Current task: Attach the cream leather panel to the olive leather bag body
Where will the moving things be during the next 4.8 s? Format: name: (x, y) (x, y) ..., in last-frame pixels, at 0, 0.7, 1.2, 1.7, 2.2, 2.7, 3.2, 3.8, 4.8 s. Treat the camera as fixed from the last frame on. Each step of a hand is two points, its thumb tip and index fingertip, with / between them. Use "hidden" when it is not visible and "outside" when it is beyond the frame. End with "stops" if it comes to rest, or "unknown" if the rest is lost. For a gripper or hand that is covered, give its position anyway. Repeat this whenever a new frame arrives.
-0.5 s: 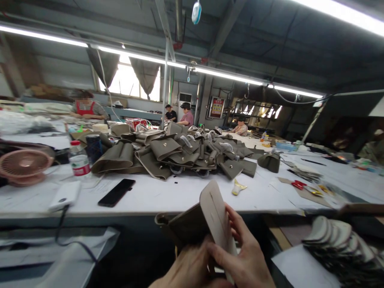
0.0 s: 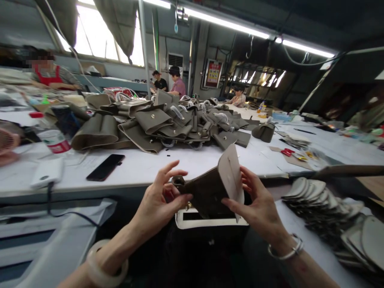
cream leather panel: (221, 182) (216, 195) (213, 198) (210, 211) (208, 214) (209, 213) (212, 212) (210, 210) (212, 212)
olive leather bag body: (211, 244) (210, 239) (211, 239) (208, 240) (208, 241) (208, 242) (208, 241) (205, 239) (203, 240)
left hand: (188, 195)/(177, 166) (192, 212)/(191, 210) (191, 219)/(195, 216) (172, 215)/(183, 215) unknown
right hand: (225, 197)/(238, 167) (222, 208)/(221, 179) (223, 210)/(216, 190) (219, 221)/(205, 202) (216, 231)/(202, 209) (210, 211)/(203, 210) (203, 214)/(204, 215) (195, 212)/(191, 210) (193, 216)/(188, 206)

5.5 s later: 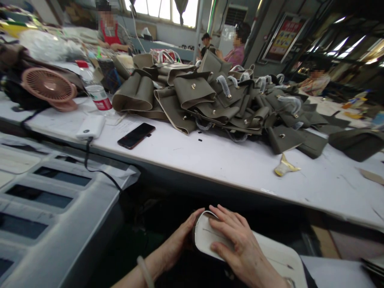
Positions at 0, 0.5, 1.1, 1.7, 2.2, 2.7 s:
cream leather panel: (247, 250) (252, 255) stops
olive leather bag body: (216, 270) (214, 278) (209, 279) (205, 279) stops
left hand: (193, 216)/(204, 211) (192, 216)/(207, 217) (188, 218)/(207, 226) (189, 220)/(203, 226) (191, 222)/(205, 226) (196, 225)/(202, 218)
right hand: (216, 242)/(207, 226) (220, 242)/(208, 230) (211, 242)/(198, 251) (202, 246)/(201, 251) (211, 246)/(204, 228) (213, 246)/(205, 228)

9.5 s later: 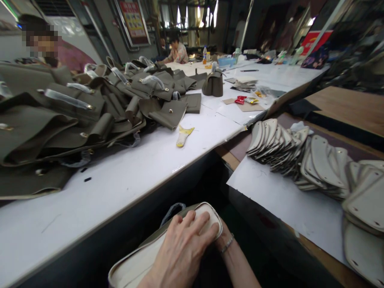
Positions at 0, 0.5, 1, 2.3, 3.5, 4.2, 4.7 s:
cream leather panel: (165, 250) (165, 257) (165, 261) (162, 259) (164, 249) (163, 265) (164, 266)
olive leather bag body: (207, 268) (210, 273) (208, 274) outside (196, 270) outside outside
left hand: (204, 240)/(218, 231) (202, 240)/(219, 228) (200, 250)/(209, 222) (208, 251)/(202, 227) (200, 233)/(202, 231) (192, 240)/(208, 242) (190, 242)/(203, 244)

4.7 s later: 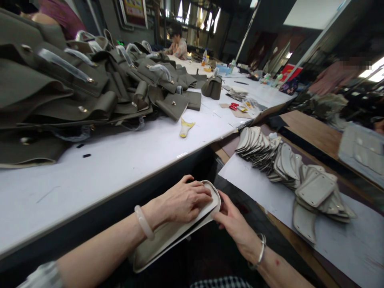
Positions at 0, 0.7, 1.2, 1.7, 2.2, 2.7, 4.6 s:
cream leather panel: (177, 226) (180, 220) (186, 213) (185, 214) (188, 214) (185, 213) hidden
olive leather bag body: (195, 252) (203, 234) (206, 227) (207, 227) (210, 227) (209, 227) hidden
left hand: (200, 208)/(210, 209) (207, 185)/(215, 189) (208, 185)/(211, 187) (208, 190)/(213, 188) (211, 190)/(215, 188) (207, 185)/(212, 189) (203, 186)/(210, 190)
right hand: (213, 211)/(214, 190) (214, 195)/(211, 189) (214, 193)/(210, 192) (217, 191)/(212, 196) (217, 191)/(212, 199) (217, 188)/(222, 205) (209, 192)/(217, 198)

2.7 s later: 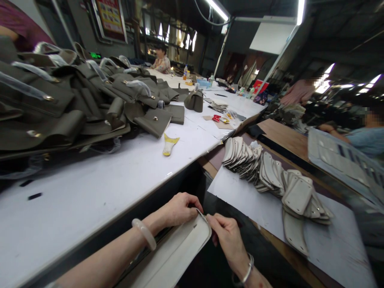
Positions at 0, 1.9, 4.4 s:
cream leather panel: (171, 256) hidden (163, 270)
olive leather bag body: (201, 270) hidden outside
left hand: (195, 213)/(201, 215) (190, 214)/(199, 216) (135, 262)/(143, 237)
right hand: (206, 215)/(213, 235) (198, 220)/(207, 226) (188, 200)/(185, 218)

